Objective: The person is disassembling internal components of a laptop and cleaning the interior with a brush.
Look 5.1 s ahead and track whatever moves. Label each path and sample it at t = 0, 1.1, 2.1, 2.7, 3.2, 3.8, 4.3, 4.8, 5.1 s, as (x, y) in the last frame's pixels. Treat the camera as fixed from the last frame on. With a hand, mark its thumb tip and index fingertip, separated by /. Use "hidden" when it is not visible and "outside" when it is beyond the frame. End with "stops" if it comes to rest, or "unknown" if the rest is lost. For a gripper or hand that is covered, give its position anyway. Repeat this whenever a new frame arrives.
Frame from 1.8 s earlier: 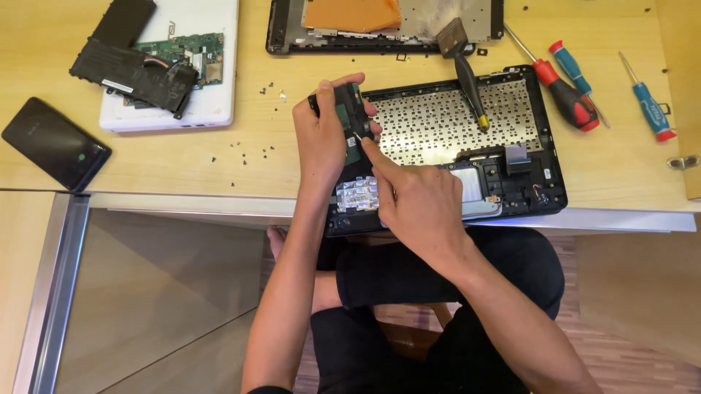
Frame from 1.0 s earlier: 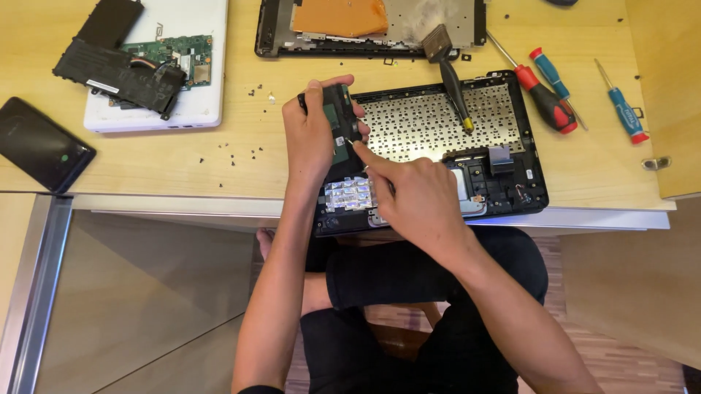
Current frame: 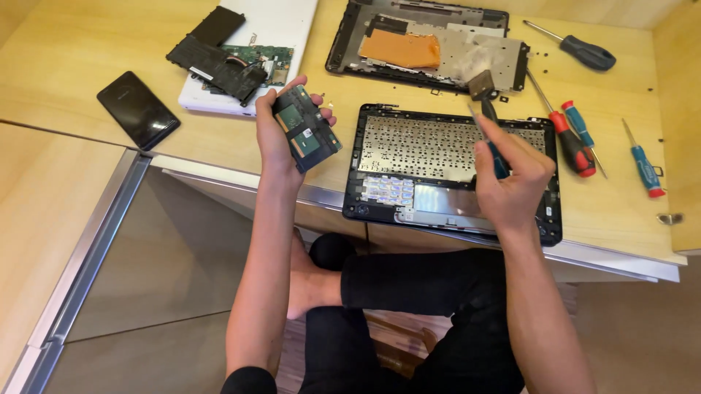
black touchpad module with green circuit board: (306, 128) (358, 53) (375, 35) (382, 66) (374, 55) (378, 61) (380, 43) (388, 48) (385, 43)
small teal precision screwdriver: (494, 153) (608, 110) stops
black-handled brush with fluffy bristles and yellow tip: (483, 94) (471, 96) (417, 76) (418, 52) (440, 32) (437, 42) (430, 79) (441, 64) (430, 88)
left hand: (276, 91)/(306, 79) (327, 13)/(363, 3) (351, 12)/(390, 3) (356, 4)/(394, 5) (345, 10)/(381, 3) (344, 8)/outside (352, 13)/outside (368, 18)/(409, 4) (359, 18)/(400, 7)
right hand: (478, 137)/(474, 115) (480, 92)/(470, 84) (402, 80)/(386, 69) (407, 57)/(395, 29) (424, 48)/(430, 11) (425, 58)/(423, 23) (415, 85)/(405, 76) (428, 66)/(417, 57) (414, 90)/(407, 85)

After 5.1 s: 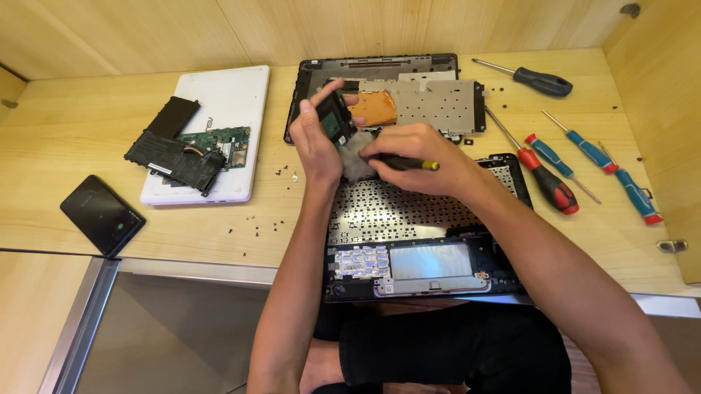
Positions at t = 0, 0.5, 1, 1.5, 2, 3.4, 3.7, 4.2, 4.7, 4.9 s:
black touchpad module with green circuit board: (333, 120) (340, 133) (334, 130) (341, 133) (350, 139) (340, 134) (346, 137) (359, 150) stops
small teal precision screwdriver: (584, 146) (584, 146) (584, 146) (584, 146) (584, 146) (584, 146) (565, 136) (575, 105) (393, 159) (392, 161)
black-handled brush with fluffy bristles and yellow tip: (386, 160) (414, 110) (469, 80) (466, 82) (410, 110) (516, 103) stops
left hand: (301, 104)/(342, 83) (297, 101)/(340, 81) (291, 101)/(333, 77) (343, 121)/(348, 82) (324, 98)/(355, 87) (352, 126)/(356, 88) (359, 131)/(370, 96) (362, 118)/(385, 105) (331, 104)/(366, 105) (331, 103)/(366, 103)
right hand: (370, 163)/(361, 160) (403, 101)/(397, 88) (453, 66)/(446, 52) (454, 72)/(445, 66) (392, 118)/(386, 83) (589, 84)/(570, 70) (576, 145)/(573, 137) (580, 113)/(573, 87) (388, 159)/(372, 148) (387, 158)/(370, 150)

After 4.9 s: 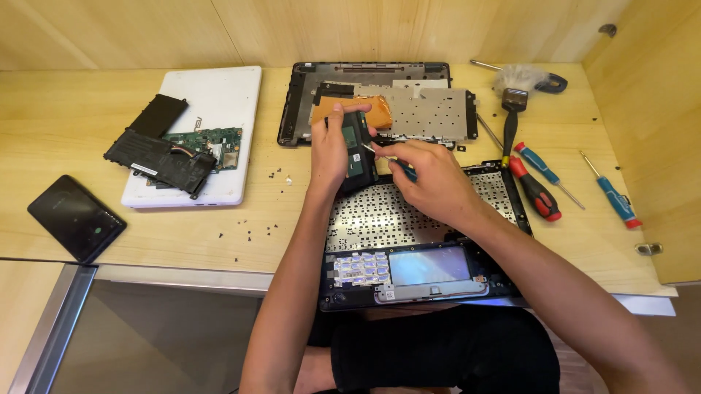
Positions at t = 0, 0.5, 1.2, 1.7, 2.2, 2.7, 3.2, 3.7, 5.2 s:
small teal precision screwdriver: (400, 165) (378, 151) (381, 150) (381, 151) (381, 156) (378, 154) (371, 148) (369, 146) (371, 137)

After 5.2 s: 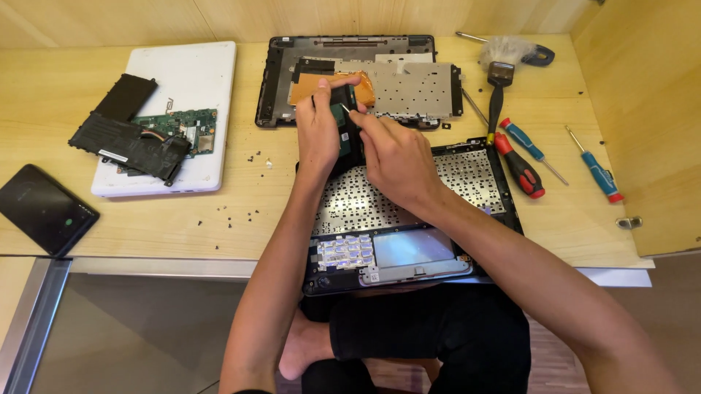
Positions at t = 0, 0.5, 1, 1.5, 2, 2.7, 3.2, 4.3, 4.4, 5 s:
black touchpad module with green circuit board: (345, 128) (337, 128) (322, 119) (312, 113) (315, 110) (402, 132) (374, 121) (337, 115) (327, 119) (319, 115)
small teal precision screwdriver: (349, 113) (402, 132) (397, 154) (358, 140) (393, 140) (446, 83) (456, 93) (320, 107) (325, 120) (318, 123)
left hand: (320, 81)/(360, 79) (309, 79)/(360, 77) (281, 75)/(327, 69) (258, 80)/(303, 61) (260, 77)/(298, 51) (391, 122)/(396, 95) (352, 80)/(400, 65) (308, 97)/(359, 69) (292, 92)/(340, 64) (282, 89)/(327, 57)
right hand: (366, 129)/(353, 119) (388, 121)/(371, 101) (387, 153)/(361, 144) (374, 151)/(350, 134) (378, 138)/(359, 121) (420, 88)/(427, 64) (445, 83)/(438, 60) (345, 128)/(320, 103) (348, 138)/(327, 119) (337, 143)/(318, 123)

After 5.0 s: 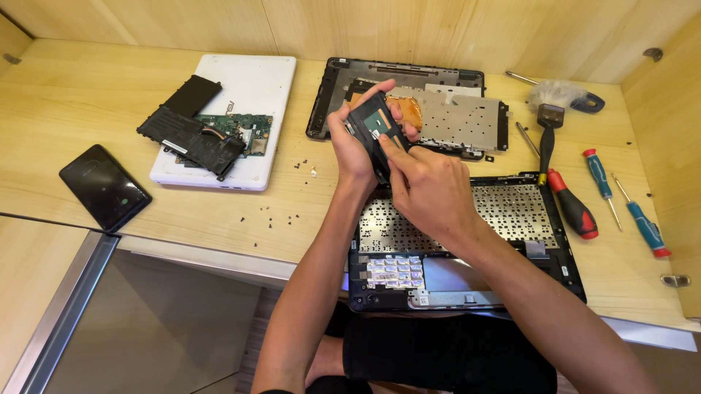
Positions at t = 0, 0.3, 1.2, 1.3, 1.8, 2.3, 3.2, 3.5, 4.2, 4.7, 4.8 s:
black touchpad module with green circuit board: (376, 132) (374, 130) (385, 136) (385, 136) (386, 134) (385, 134) (378, 127) (385, 129) (392, 128) (384, 131) (386, 129)
left hand: (346, 104)/(392, 80) (344, 101)/(391, 78) (360, 107)/(410, 90) (361, 108)/(410, 91) (358, 104)/(410, 90) (355, 104)/(409, 93) (345, 102)/(399, 93) (360, 98)/(402, 93) (370, 108)/(417, 106) (363, 106)/(408, 97) (362, 106)/(409, 98)
right hand: (396, 159)/(380, 139) (390, 161)/(375, 145) (397, 158)/(380, 138) (398, 158)/(380, 138) (398, 161)/(381, 140) (398, 158)/(381, 137) (399, 161)/(375, 130) (403, 158)/(381, 128) (394, 159)/(384, 120) (391, 163)/(380, 128) (393, 165)/(382, 131)

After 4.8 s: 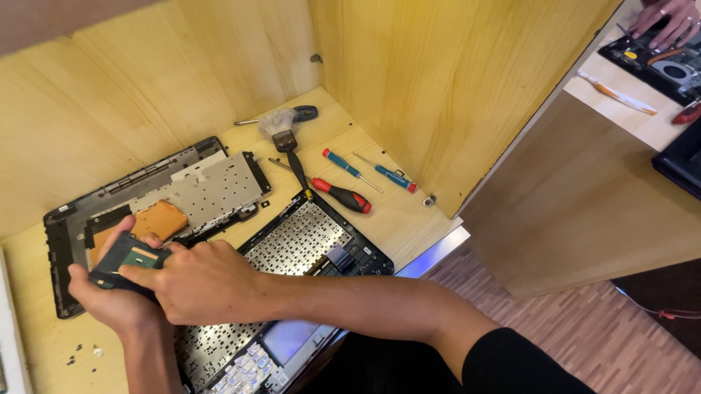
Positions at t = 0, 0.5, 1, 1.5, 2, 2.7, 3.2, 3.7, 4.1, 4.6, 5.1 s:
black touchpad module with green circuit board: (130, 262) (135, 260) (134, 262) (145, 264) (149, 261) (141, 267) (130, 267) (139, 264) stops
small teal precision screwdriver: (117, 274) (118, 270) (117, 271) (116, 273) (125, 274) (173, 250) (109, 287) (109, 279) (103, 279) (115, 279) (104, 278)
left hand: (76, 264)/(131, 218) (82, 260)/(140, 219) (69, 266)/(130, 221) (71, 266)/(138, 211) (82, 263)/(143, 209) (60, 268)/(115, 212) (64, 269)/(115, 214) (84, 262)/(136, 211) (89, 261)/(140, 212) stops
right hand: (160, 292)/(123, 269) (162, 291)/(124, 265) (162, 284)/(112, 273) (164, 279)/(124, 272) (170, 279)/(130, 274) (149, 251)/(105, 236) (153, 287)/(117, 286) (154, 285)/(113, 278) (148, 286)/(106, 276) (163, 280)/(120, 280) (149, 283)/(103, 279)

